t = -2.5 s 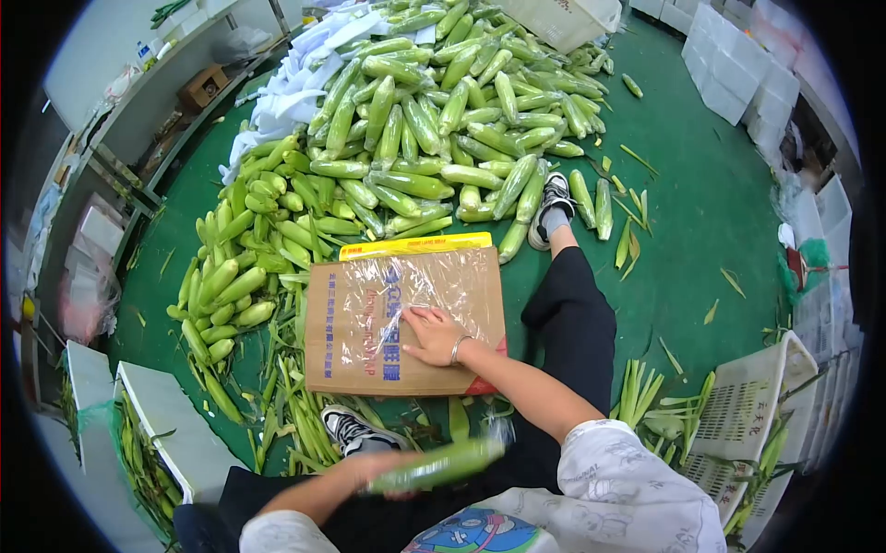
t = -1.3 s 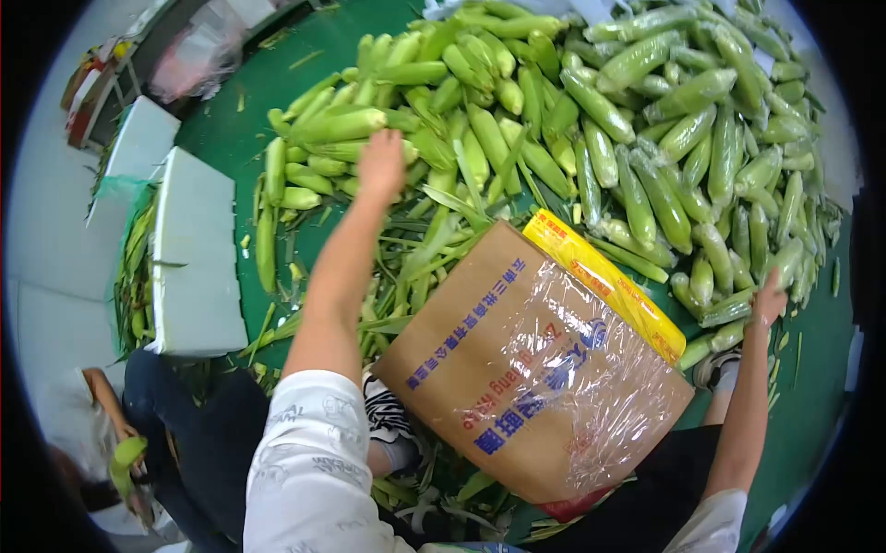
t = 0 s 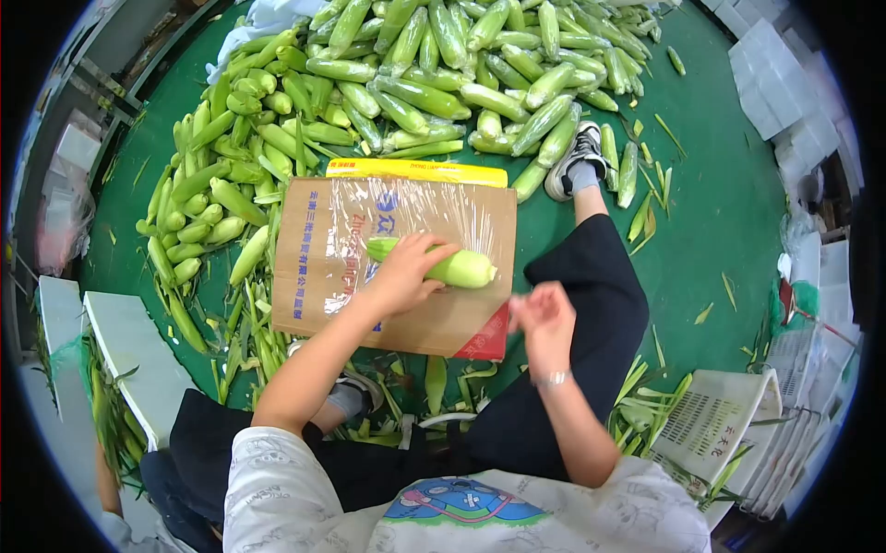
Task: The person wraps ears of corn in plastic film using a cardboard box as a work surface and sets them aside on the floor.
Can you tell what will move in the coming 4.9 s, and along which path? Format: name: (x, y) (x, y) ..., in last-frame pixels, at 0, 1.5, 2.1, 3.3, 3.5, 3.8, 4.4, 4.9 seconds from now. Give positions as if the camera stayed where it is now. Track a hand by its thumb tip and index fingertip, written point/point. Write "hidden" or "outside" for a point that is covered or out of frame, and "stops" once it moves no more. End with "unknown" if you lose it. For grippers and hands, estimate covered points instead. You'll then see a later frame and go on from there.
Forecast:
green ear of corn with pale base: (435, 261) (436, 279) (443, 486) (355, 401) (341, 395) (420, 265) (386, 276) (408, 284)
left hand: (440, 282)/(457, 244) (423, 302)/(405, 267) (431, 454)/(439, 469) (310, 352)/(331, 348) (314, 356)/(333, 348) (350, 311)/(338, 304) (317, 245)/(326, 254) (369, 255)/(374, 248)
right hand: (512, 295)/(527, 297) (407, 234)/(403, 227) (420, 304)/(410, 268) (340, 428)/(362, 355) (387, 430)/(387, 366) (419, 326)/(438, 270) (405, 305)/(403, 260) (417, 304)/(412, 267)

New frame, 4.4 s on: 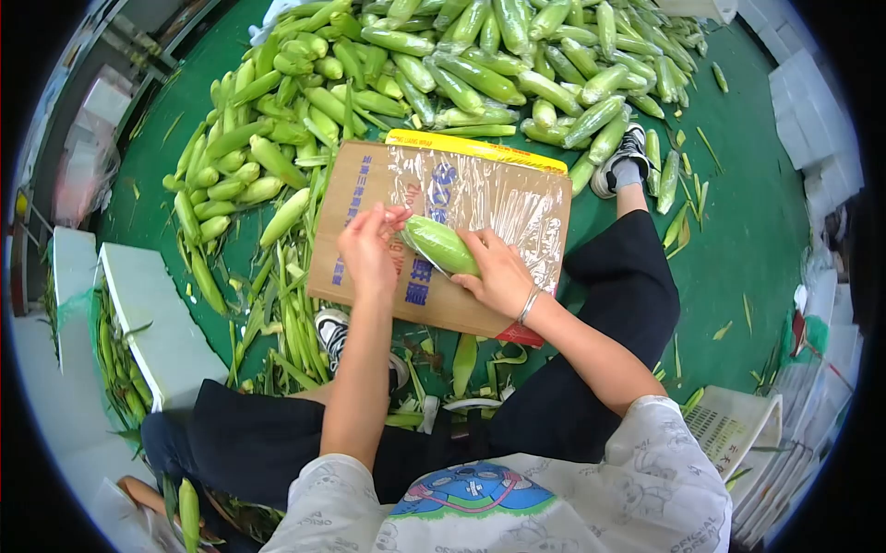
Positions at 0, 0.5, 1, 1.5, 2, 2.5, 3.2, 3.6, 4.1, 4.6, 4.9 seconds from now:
green ear of corn with pale base: (446, 247) (466, 258) (454, 266) (464, 276) (478, 363) (421, 472) (323, 475) (547, 75) (524, 59) hidden hidden
ear of corn with thick husk: (277, 162) (277, 162) (277, 162) (277, 162) (277, 162) (277, 162) (277, 162) (277, 162) (244, 148) (418, 316) (418, 437)
left hand: (376, 208)/(384, 218) (432, 224)/(437, 218) (434, 290)/(444, 248) (457, 293)/(455, 235) (475, 358)/(456, 378) (431, 461)/(436, 478) (273, 440)/(281, 434) (316, 160)/(313, 162) (240, 146)/(247, 148) (274, 380)/(291, 304) (436, 453)/(439, 374)
right hand: (458, 280)/(462, 234) (470, 281)/(470, 242) (556, 295)/(557, 287) (485, 244)/(507, 211) (455, 277)/(452, 241) (472, 423)/(464, 419) (376, 442)/(369, 447) (539, 101)/(543, 117) (527, 116)/(529, 96) (410, 298)/(435, 265) (423, 473)/(438, 456)

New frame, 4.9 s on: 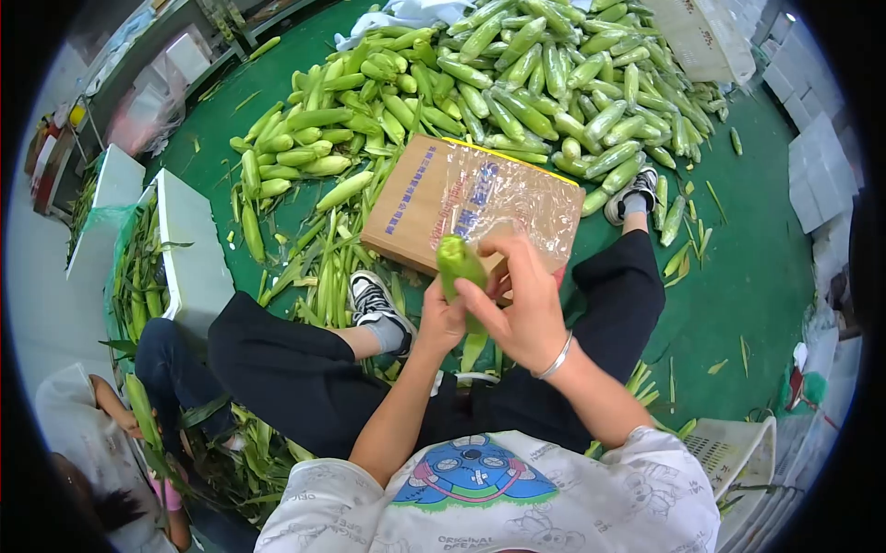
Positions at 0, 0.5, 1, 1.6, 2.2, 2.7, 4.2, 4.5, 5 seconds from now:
ear of corn with thick husk: (461, 274) (440, 288) (431, 283) (438, 275) (448, 272) (446, 271) (415, 287) (404, 277) (352, 255)
left hand: (468, 303)/(475, 265) (406, 293)/(468, 274) (421, 291)/(440, 261) (421, 275)/(451, 263) (441, 280)/(453, 256) (421, 262)/(456, 257) (367, 244)/(403, 244) (360, 241)/(392, 252) (413, 282)/(414, 303)
right hand: (464, 286)/(482, 261) (502, 271)/(494, 277) (443, 268)/(452, 257) (470, 247)/(468, 243) (469, 247)/(472, 241) (478, 238)/(478, 237) (401, 261)/(406, 254) (418, 259)/(421, 266) (473, 280)/(474, 301)

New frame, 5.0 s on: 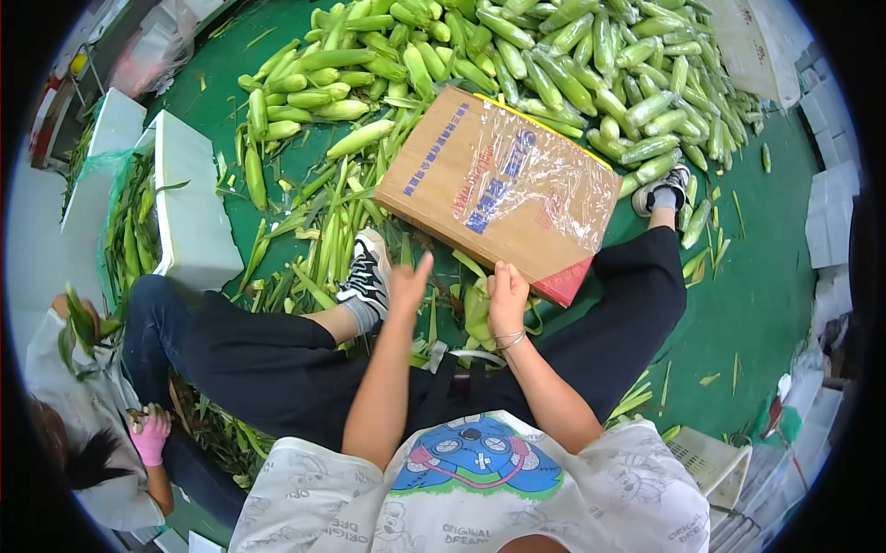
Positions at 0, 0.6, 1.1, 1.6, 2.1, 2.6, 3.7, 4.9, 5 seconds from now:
ear of corn with thick husk: (366, 223) (306, 190) (546, 169) (529, 176) (532, 199) (527, 207) (513, 339) (628, 83) hidden
left hand: (429, 253)/(427, 275) (315, 182)/(312, 174) (480, 192)/(453, 182) (478, 195)/(450, 191) (522, 174)/(524, 173) (498, 224)/(518, 188) (507, 325)/(493, 361) (360, 147)/(356, 132) (358, 140)/(348, 130)
right hand: (498, 263)/(496, 286) (452, 325)/(450, 297) (549, 204)/(565, 170) (545, 201)/(546, 167) (530, 219)/(532, 185) (597, 253)/(594, 248) (509, 240)/(512, 205) (622, 91)/(616, 91) (606, 139)/(603, 139)

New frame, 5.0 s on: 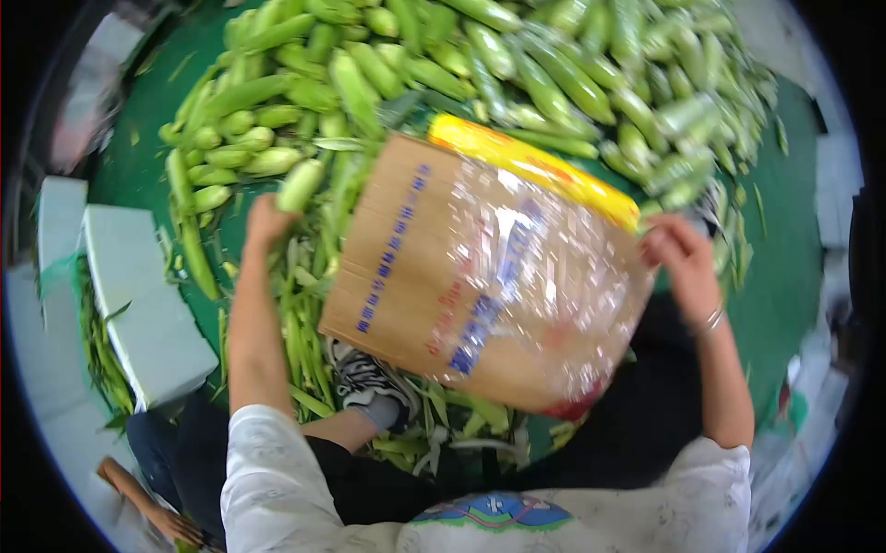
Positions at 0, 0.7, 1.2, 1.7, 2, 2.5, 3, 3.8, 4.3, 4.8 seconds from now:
pale green ear of corn: (296, 189) (559, 374) (531, 381) (506, 423) (566, 355) (507, 474) (483, 520) (692, 61) hidden hidden
ear of corn with dark leaf: (354, 94) (354, 94) (354, 94) (354, 94) (354, 94) (354, 94) (354, 94) (351, 86) (420, 120) (530, 373)
left hand: (292, 215)/(278, 200) (524, 381)/(552, 338) (425, 387)/(409, 380) (528, 379)/(529, 360) (532, 362)/(548, 322) (501, 462)/(488, 483) (471, 528)/(444, 515) (350, 86)/(329, 94) (449, 178)/(432, 131) (511, 395)/(557, 366)
right hand: (657, 237)/(649, 227) (618, 385)/(621, 387) (540, 397)/(566, 339) (528, 408)/(552, 384) (551, 301)/(546, 280) (506, 394)/(506, 349) (527, 509)/(523, 491) (683, 77)/(690, 72) (577, 458)/(607, 420) (597, 439)/(599, 440)

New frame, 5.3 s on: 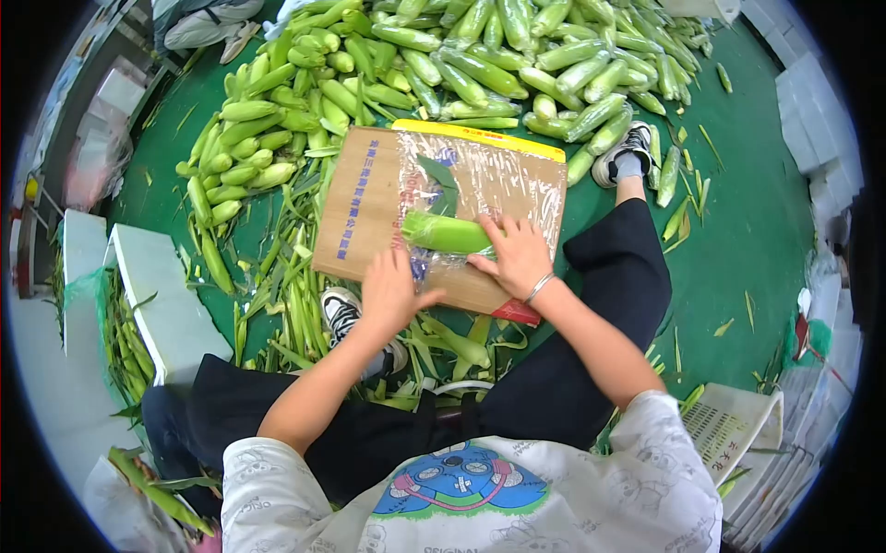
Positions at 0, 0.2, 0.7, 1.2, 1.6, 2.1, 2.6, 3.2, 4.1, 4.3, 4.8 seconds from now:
ear of corn with dark leaf: (454, 235) (462, 245) (452, 282) (479, 275) (416, 374) (398, 172) (533, 36) hidden hidden hidden hidden
large green ear of corn: hidden hidden hidden hidden hidden (262, 114) (296, 119) (184, 177) (304, 452) (317, 452) (354, 416)
left hand: (423, 275)/(405, 254) (374, 264)/(368, 273) (451, 255)/(441, 239) (474, 294)/(457, 259) (418, 374)/(391, 371) (393, 152)/(388, 149) (279, 131)/(283, 138) (239, 229)/(222, 208) (378, 384)/(376, 332) (354, 395)/(398, 343) (373, 408)/(408, 330)
right hand: (474, 260)/(486, 221) (482, 277)/(490, 235) (478, 262)/(489, 237) (453, 247)/(443, 228) (443, 305)/(438, 278) (415, 215)/(413, 223) (512, 52)/(516, 39) (324, 215)/(288, 157) (374, 367)/(379, 351) (408, 344)/(405, 335) (367, 370)/(377, 363)

